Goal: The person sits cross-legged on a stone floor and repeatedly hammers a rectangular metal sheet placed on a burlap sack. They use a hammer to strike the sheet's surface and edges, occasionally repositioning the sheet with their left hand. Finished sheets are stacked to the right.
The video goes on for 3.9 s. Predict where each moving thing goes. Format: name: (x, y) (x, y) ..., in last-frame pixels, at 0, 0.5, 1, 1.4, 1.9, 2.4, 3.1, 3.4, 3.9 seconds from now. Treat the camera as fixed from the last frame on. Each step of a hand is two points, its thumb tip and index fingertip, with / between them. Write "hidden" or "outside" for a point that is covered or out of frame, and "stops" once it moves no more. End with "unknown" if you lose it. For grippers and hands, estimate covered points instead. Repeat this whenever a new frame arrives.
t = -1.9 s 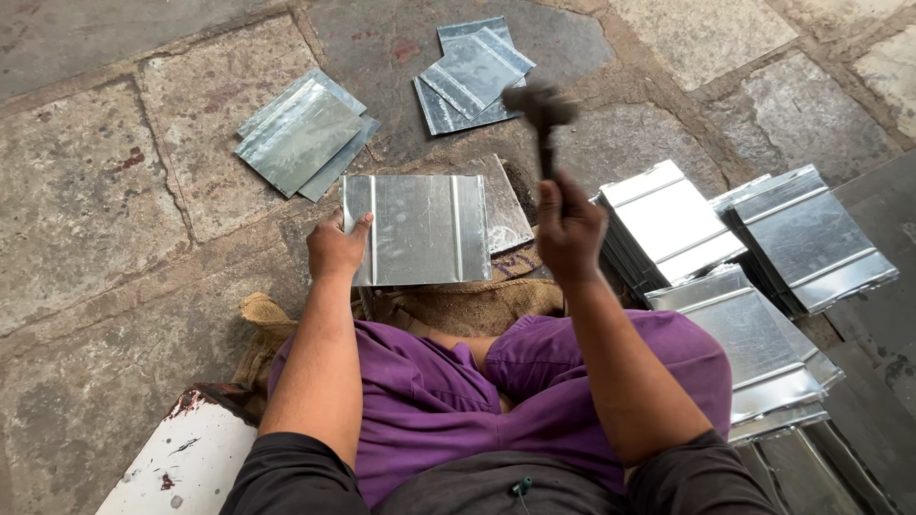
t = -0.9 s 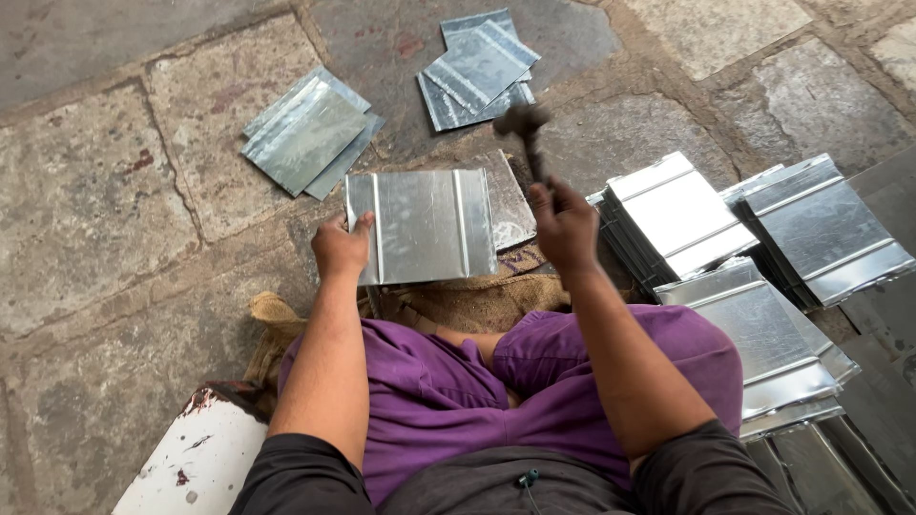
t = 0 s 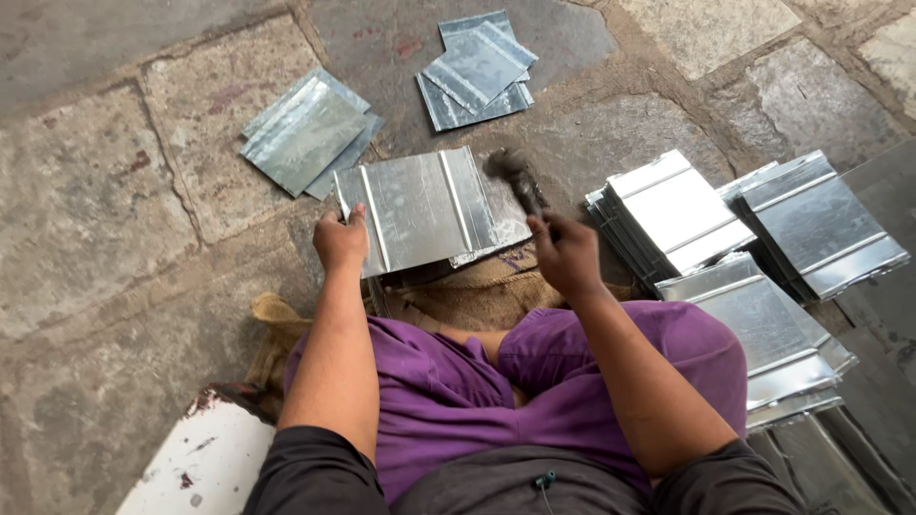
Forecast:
metal hammer: (525, 190) (540, 190) (521, 216) (540, 195) (842, 241) (797, 86) (855, 122) (516, 191) (584, 186)
rectangular ridged metal sheet: (412, 210) (414, 206) (414, 203) (424, 211) (438, 237) stops
left hand: (360, 203)/(350, 224) (356, 200)/(345, 219) (368, 199)/(354, 219) (387, 207)/(344, 204) (402, 223)/(368, 187) (401, 223)/(363, 185) (405, 219)/(365, 185) stops
right hand: (533, 222)/(532, 220) (544, 227)/(544, 233) (530, 239)/(537, 247) (546, 228)/(551, 224) (733, 228)/(700, 194) (740, 159)/(707, 154) (701, 165)/(683, 163) (527, 218)/(529, 221) (566, 219)/(559, 225)

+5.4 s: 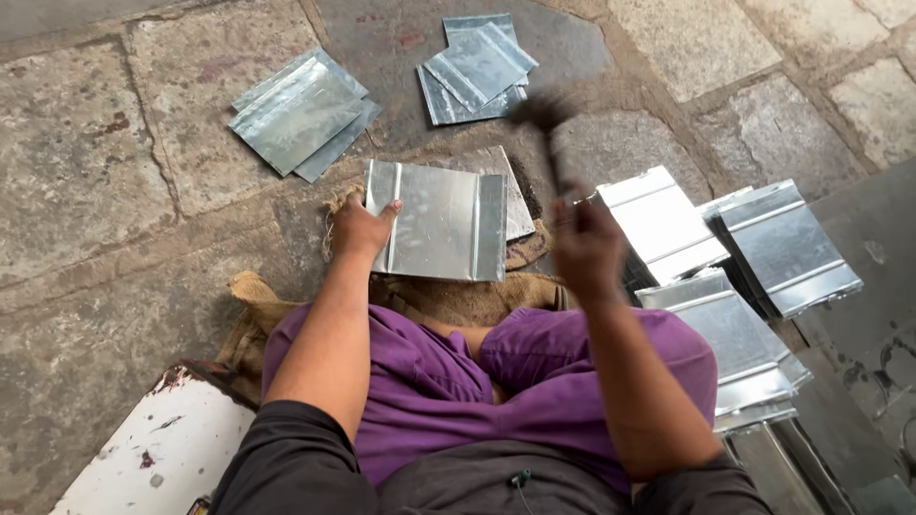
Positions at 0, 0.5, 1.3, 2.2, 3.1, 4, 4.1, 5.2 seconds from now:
metal hammer: (551, 152) (509, 208) (572, 127) (705, 216) (536, 158) (801, 230) (657, 217) (813, 237)
left hand: (401, 203)/(358, 195) (398, 207)/(366, 209) (397, 199)/(364, 204) (395, 198)/(351, 197) (387, 199)/(363, 208) stops
right hand: (560, 209)/(558, 194) (523, 238)/(523, 232) (572, 193)/(575, 173) (567, 221)/(572, 205) (553, 216)/(559, 220) (643, 219)/(637, 201) (579, 237)/(574, 225) (655, 232)/(664, 206)

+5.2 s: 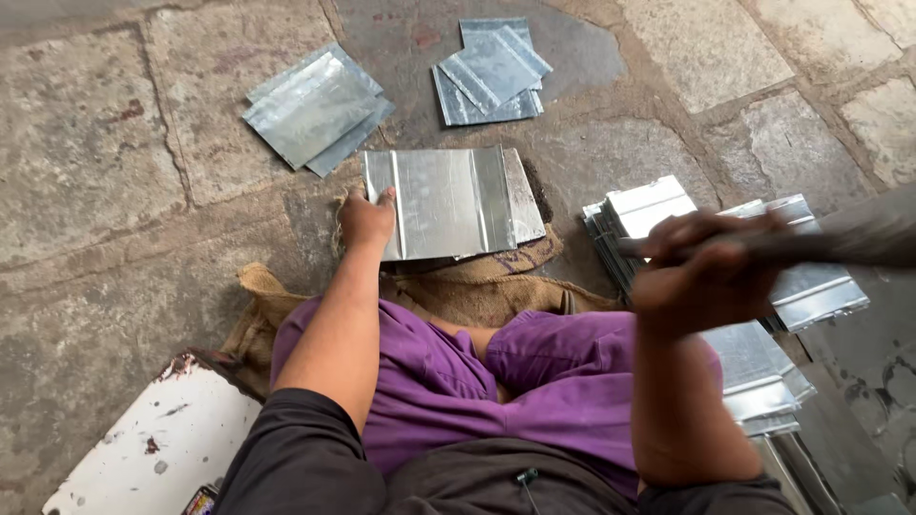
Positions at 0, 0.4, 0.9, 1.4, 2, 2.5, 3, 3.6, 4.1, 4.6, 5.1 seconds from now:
metal hammer: (830, 246) (580, 157) (531, 198) (524, 221) (531, 218) (707, 252) (814, 183) (771, 166) (664, 137) (541, 192) (533, 228)
rectangular ridged metal sheet: (438, 203) (443, 198) (437, 198) (441, 197) (435, 196) (432, 192) stops
left hand: (393, 189)/(368, 199) (396, 190)/(372, 197) (390, 185)/(376, 198) (395, 185)/(376, 195) (388, 185)/(373, 199) (384, 182)/(367, 193) (383, 178)/(368, 190) stops
right hand: (670, 234)/(680, 209) (583, 230)/(582, 229) (545, 246)/(545, 243) (541, 265)/(538, 249) (543, 258)/(549, 242) (620, 256)/(617, 255) (662, 245)/(665, 225) (670, 254)/(686, 216) (633, 221)/(643, 197) (555, 253)/(556, 233) (538, 274)/(544, 259)

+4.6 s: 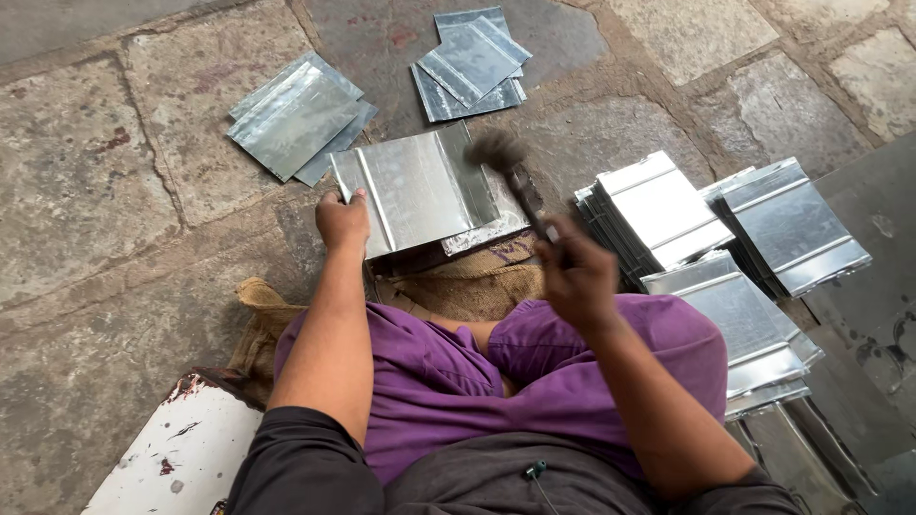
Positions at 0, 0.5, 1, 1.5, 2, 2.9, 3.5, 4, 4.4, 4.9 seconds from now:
metal hammer: (521, 187) (519, 223) (508, 239) (516, 233) (553, 149) (576, 166) (554, 178) (566, 161) (537, 208) (645, 214)
rectangular ridged metal sheet: (414, 189) (415, 195) (415, 191) (413, 194) (430, 222) (447, 199) (429, 197) (415, 194) stops
left hand: (361, 189)/(356, 200) (364, 189)/(356, 196) (361, 191)/(356, 201) (362, 197)/(359, 203) (379, 209)/(369, 204) (391, 213)/(415, 203) (374, 223)/(369, 234) (383, 194)/(344, 210) (385, 189)/(356, 211) (383, 189)/(347, 206)
right hand: (541, 246)/(540, 226) (528, 269)/(533, 252) (524, 278)/(527, 264) (531, 276)/(535, 264) (545, 198)/(540, 194) (569, 203)/(562, 199) (545, 209)/(546, 197) (559, 206)/(558, 199) (536, 229)/(535, 214) (566, 221)/(563, 214)

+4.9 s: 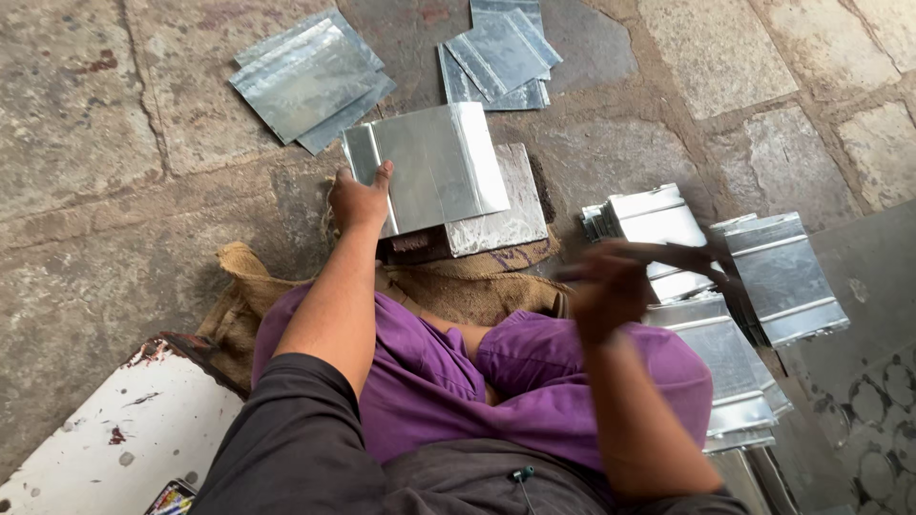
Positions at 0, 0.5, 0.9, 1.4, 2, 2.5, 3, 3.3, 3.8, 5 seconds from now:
metal hammer: (676, 257) (735, 243) (688, 167) (585, 182) (617, 175) (530, 199) (527, 217) (781, 188) (606, 161) (608, 149)
rectangular ridged metal sheet: (425, 169) (426, 173) (428, 174) (431, 175) (429, 177) (430, 169) (430, 184) (431, 186) (426, 186) (429, 197)
left hand: (392, 164)/(347, 173) (393, 166)/(348, 173) (392, 168)/(351, 175) (394, 169)/(355, 174) (392, 167)/(350, 164) (391, 164)/(353, 163) (392, 173)/(347, 164) (391, 173)/(349, 163) (386, 176)/(347, 167) (386, 183)/(349, 174)
right hand: (591, 246)/(589, 237) (620, 244)/(626, 225) (642, 227)/(661, 185) (578, 228)/(572, 228) (595, 225)/(590, 222) (529, 239)/(530, 231) (534, 241)/(535, 229) (712, 243)/(706, 216) (586, 222)/(604, 190) (602, 211)/(603, 182)

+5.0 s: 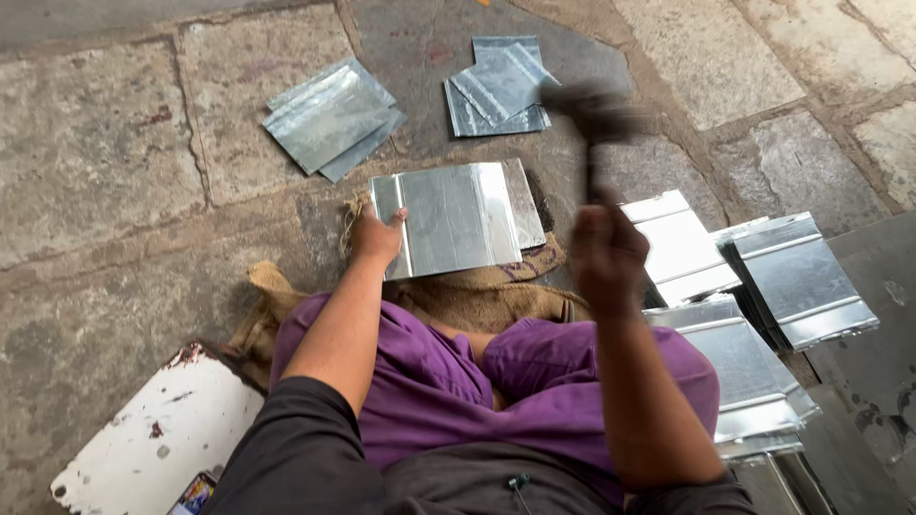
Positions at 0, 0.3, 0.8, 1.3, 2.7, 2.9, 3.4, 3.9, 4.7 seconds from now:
metal hammer: (591, 154) (605, 220) (765, 227) (697, 152) (513, 202) (534, 154) (509, 164) (499, 174) (486, 204)
rectangular ridged metal sheet: (445, 220) (445, 221) (443, 222) (444, 223) (438, 233) (435, 232) (432, 235) (425, 233) (419, 224)
left hand: (404, 210)/(371, 206) (403, 211)/(370, 206) (401, 215)/(357, 197) (401, 213)/(360, 194) (403, 219)/(352, 199) (398, 220)/(351, 202) (396, 220)/(345, 194) (386, 218)/(343, 194) (382, 210)/(350, 210)
right hand: (592, 212)/(592, 185) (574, 252)/(564, 249) (653, 237)/(649, 205) (647, 220)/(638, 194) (524, 227)/(524, 226) (542, 206)/(535, 211) (523, 215)/(523, 207) (511, 218)/(515, 206) (504, 235)/(503, 228)

